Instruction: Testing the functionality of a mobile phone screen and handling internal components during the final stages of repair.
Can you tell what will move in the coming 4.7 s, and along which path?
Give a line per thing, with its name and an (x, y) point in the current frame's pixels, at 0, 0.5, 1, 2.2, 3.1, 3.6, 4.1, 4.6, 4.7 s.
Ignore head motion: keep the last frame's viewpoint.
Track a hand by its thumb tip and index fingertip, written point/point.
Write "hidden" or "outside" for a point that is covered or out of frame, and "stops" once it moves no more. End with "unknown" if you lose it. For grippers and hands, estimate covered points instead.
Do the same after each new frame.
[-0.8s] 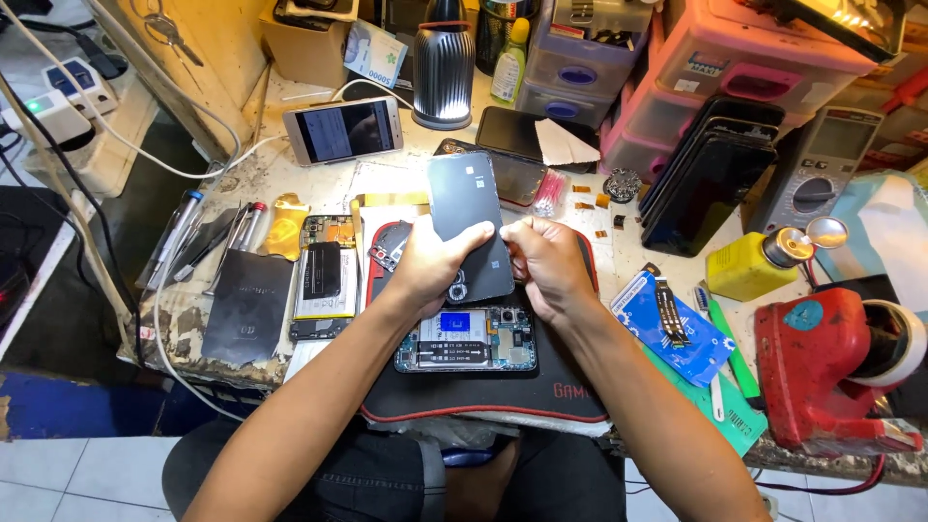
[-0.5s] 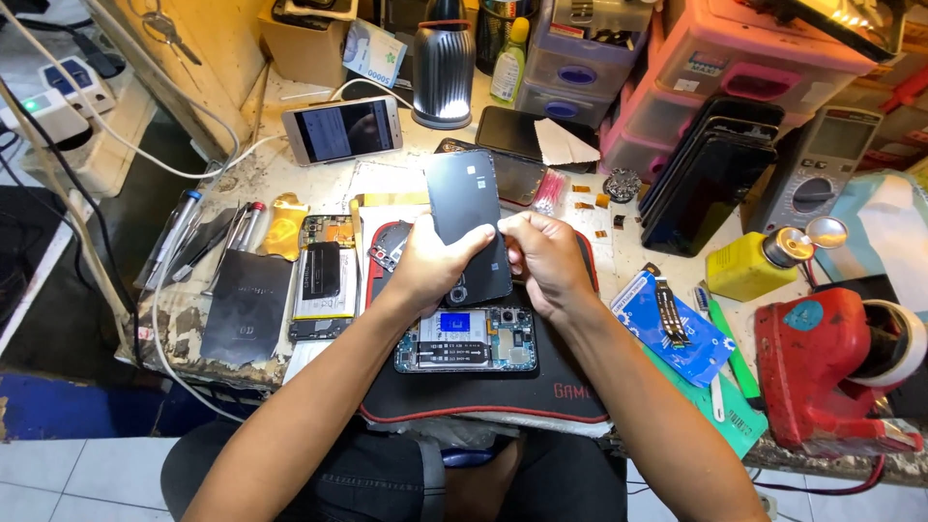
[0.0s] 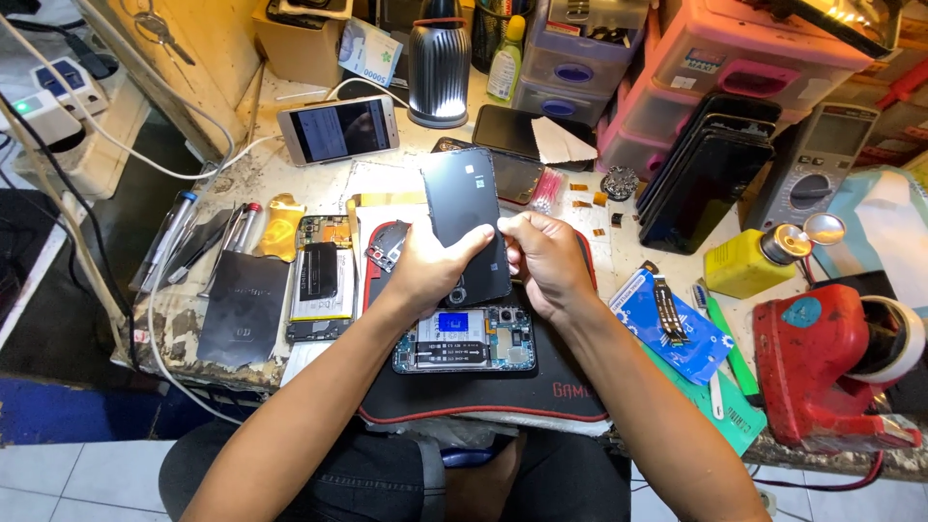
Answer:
dark phone back cover: (465, 226) (463, 222) (466, 228) (465, 226) (484, 254) (468, 293) stops
left hand: (502, 221)/(482, 219) (496, 213)/(465, 216) (501, 217)/(473, 217) (497, 218)/(470, 218) (512, 246)/(500, 248) (481, 224)/(471, 225) (481, 224)/(474, 227) (487, 226)/(476, 219) (484, 226)/(470, 221)
right hand: (497, 225)/(502, 239) (494, 239)/(495, 231) (497, 225)/(499, 236) (495, 229)/(498, 241) (522, 190)/(515, 204) (494, 214)/(497, 237) (496, 227)/(497, 235) (500, 228)/(501, 232) (502, 231)/(503, 232)

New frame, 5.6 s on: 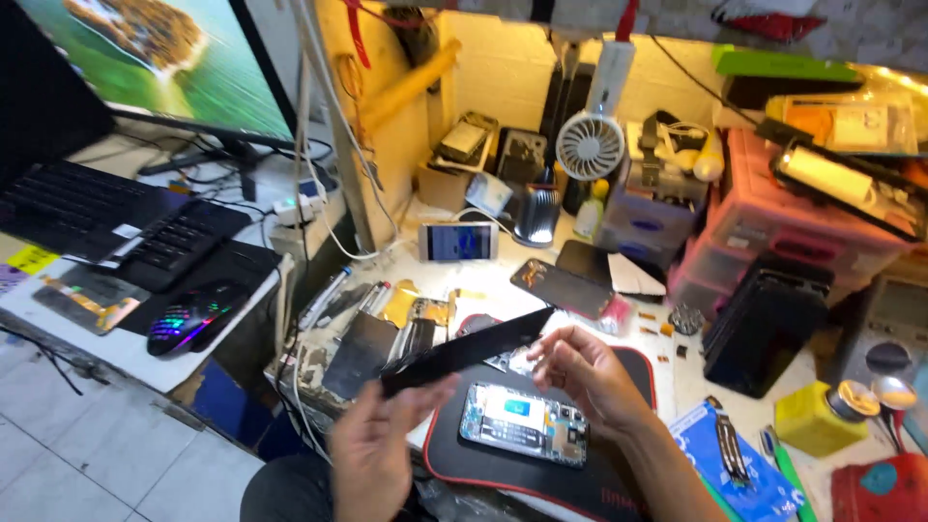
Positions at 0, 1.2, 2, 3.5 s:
opened phone with exposed blue circuit board: (523, 423) (523, 423) (520, 421) (566, 322)
left hand: (405, 393)/(433, 404) (396, 137)/(399, 97) (494, 458)/(548, 388) (565, 299)/(570, 297)
right hand: (557, 348)/(545, 350) (551, 332)/(542, 334) (601, 315)/(593, 318) (597, 314)/(588, 297)

